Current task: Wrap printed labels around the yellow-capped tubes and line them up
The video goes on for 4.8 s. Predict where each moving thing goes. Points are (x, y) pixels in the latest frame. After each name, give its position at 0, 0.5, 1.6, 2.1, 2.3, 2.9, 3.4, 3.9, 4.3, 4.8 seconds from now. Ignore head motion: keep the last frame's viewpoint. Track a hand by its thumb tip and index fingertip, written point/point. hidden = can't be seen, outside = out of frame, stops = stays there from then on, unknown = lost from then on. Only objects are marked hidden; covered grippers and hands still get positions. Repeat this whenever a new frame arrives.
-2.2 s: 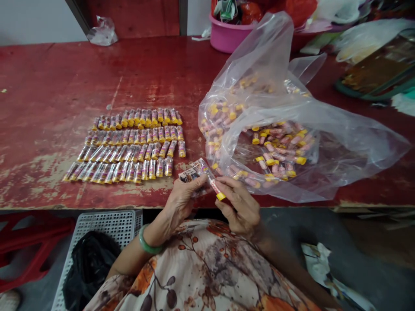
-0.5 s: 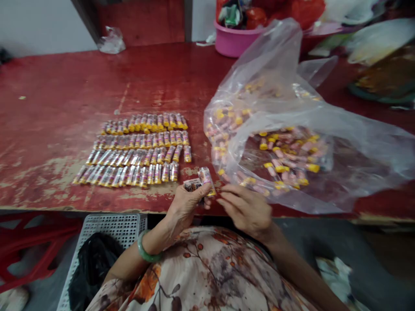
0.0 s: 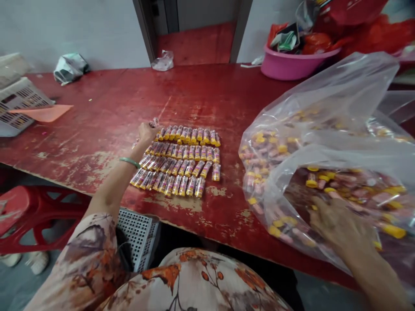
stack of printed label sleeves: (154, 124) (150, 134) (222, 199) (223, 205) (222, 207) (218, 209) (216, 209) (214, 209) (213, 212) (218, 224)
yellow-capped pink tube: hidden hidden (271, 228) (272, 243) (270, 244) (254, 240) (259, 240) (251, 237) (242, 233) (243, 230)
left hand: (162, 128)/(156, 132) (167, 131)/(165, 135) (240, 204)/(233, 198) (238, 202)/(231, 203) (237, 203)/(231, 202) (237, 210)/(229, 210) (234, 208)/(228, 209) (235, 211)/(228, 210) (233, 215)/(228, 212) (245, 234)/(239, 227)
right hand: (308, 208)/(309, 207) (313, 205)/(321, 209) (274, 231)/(270, 224) (275, 248)/(278, 241) (275, 250)/(277, 245) (249, 247)/(255, 249) (260, 244)/(266, 244) (251, 247)/(250, 246) (250, 255)/(248, 239) (247, 244)/(254, 234)

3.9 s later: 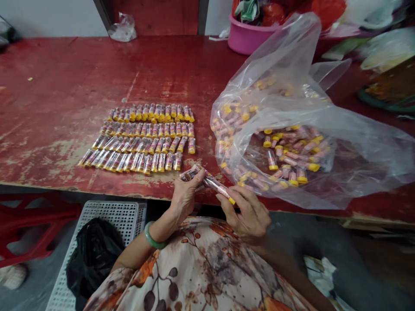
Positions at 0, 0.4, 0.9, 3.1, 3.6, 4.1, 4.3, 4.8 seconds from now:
stack of printed label sleeves: (189, 175) (188, 176) (192, 183) hidden (220, 164) (236, 167) (229, 163) (223, 160)
yellow-capped pink tube: (220, 189) (213, 187) (212, 183) hidden hidden hidden hidden hidden
yellow-capped pink tube: hidden hidden hidden hidden (298, 180) (261, 179) (259, 177) (256, 188)
left hand: (206, 171)/(201, 174) (204, 174)/(201, 175) (213, 185)/(210, 182) (125, 102)/(127, 107) (238, 169)/(232, 164) (253, 172)/(248, 171) (247, 168)/(239, 166) (245, 162)/(234, 161)
right hand: (221, 198)/(219, 195) (220, 203)/(216, 190) (216, 193)/(220, 184) (278, 157)/(276, 158) (293, 180)/(290, 176) (249, 179)/(256, 173) (246, 175)/(250, 172) (253, 194)/(255, 179)

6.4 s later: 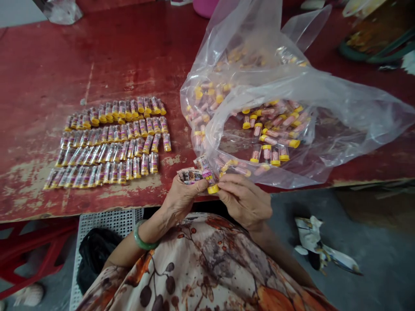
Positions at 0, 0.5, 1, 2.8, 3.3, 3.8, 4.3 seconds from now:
stack of printed label sleeves: (189, 175) (191, 177) (193, 180) hidden (177, 161) (191, 166) (191, 170)
yellow-capped pink tube: hidden hidden hidden hidden (260, 161) (220, 186) (219, 186)
right hand: (220, 188)/(219, 188) (222, 188)/(217, 185) (221, 189)/(218, 190) (260, 129)/(259, 129) (251, 143)/(249, 149) (206, 175)/(208, 174) (207, 174)/(211, 182)

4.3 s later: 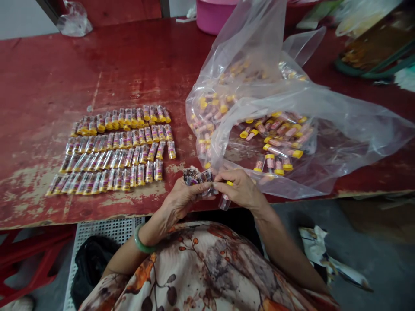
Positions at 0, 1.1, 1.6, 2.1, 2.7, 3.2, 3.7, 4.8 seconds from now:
stack of printed label sleeves: (198, 179) (193, 182) (193, 184) (189, 183) (188, 187) (193, 185) (208, 193) (201, 205)
yellow-capped pink tube: (226, 195) (234, 204) (224, 207) (233, 206) (226, 211) (210, 191) (237, 221) (223, 211)
left hand: (213, 184)/(211, 177) (207, 184)/(203, 180) (213, 191)/(208, 183) (207, 187)/(200, 180) (208, 190)/(201, 188) (212, 193)/(204, 190) (230, 206)/(221, 193) (229, 229)/(223, 206)
right hand: (214, 183)/(217, 191) (228, 195)/(226, 194) (216, 200)/(218, 199) (227, 203)/(227, 200) (216, 213)/(225, 209) (206, 208)/(217, 198) (243, 236)/(242, 223) (234, 226)/(233, 229)

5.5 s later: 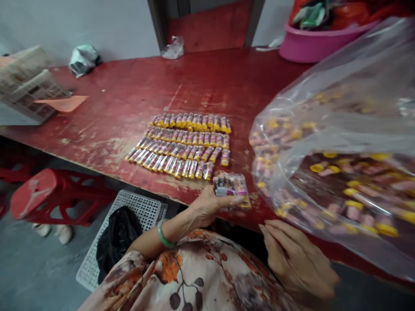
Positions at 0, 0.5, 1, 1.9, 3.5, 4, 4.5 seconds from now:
stack of printed label sleeves: (225, 186) (188, 145) (163, 117) (250, 181) hidden (300, 197) (284, 192)
yellow-capped pink tube: hidden hidden hidden hidden hidden outside (350, 239)
right hand: (265, 231)/(266, 227) (256, 221)/(244, 217) (340, 174)/(329, 171) outside outside outside (351, 257)/(377, 243)

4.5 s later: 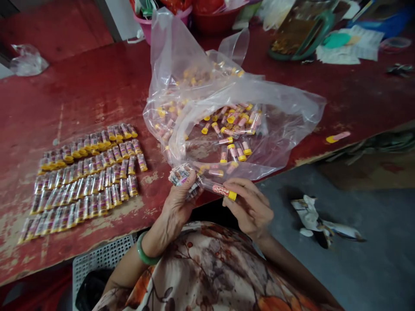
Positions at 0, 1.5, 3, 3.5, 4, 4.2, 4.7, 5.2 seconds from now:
stack of printed label sleeves: (184, 177) (181, 185) hidden hidden (114, 180) (152, 178) (164, 182) (154, 185)
yellow-capped pink tube: (220, 190) (198, 186) hidden hidden hidden hidden hidden hidden
left hand: (195, 172)/(194, 170) (196, 188)/(196, 180) unknown
right hand: (228, 201)/(227, 186) (209, 196)/(206, 188) unknown

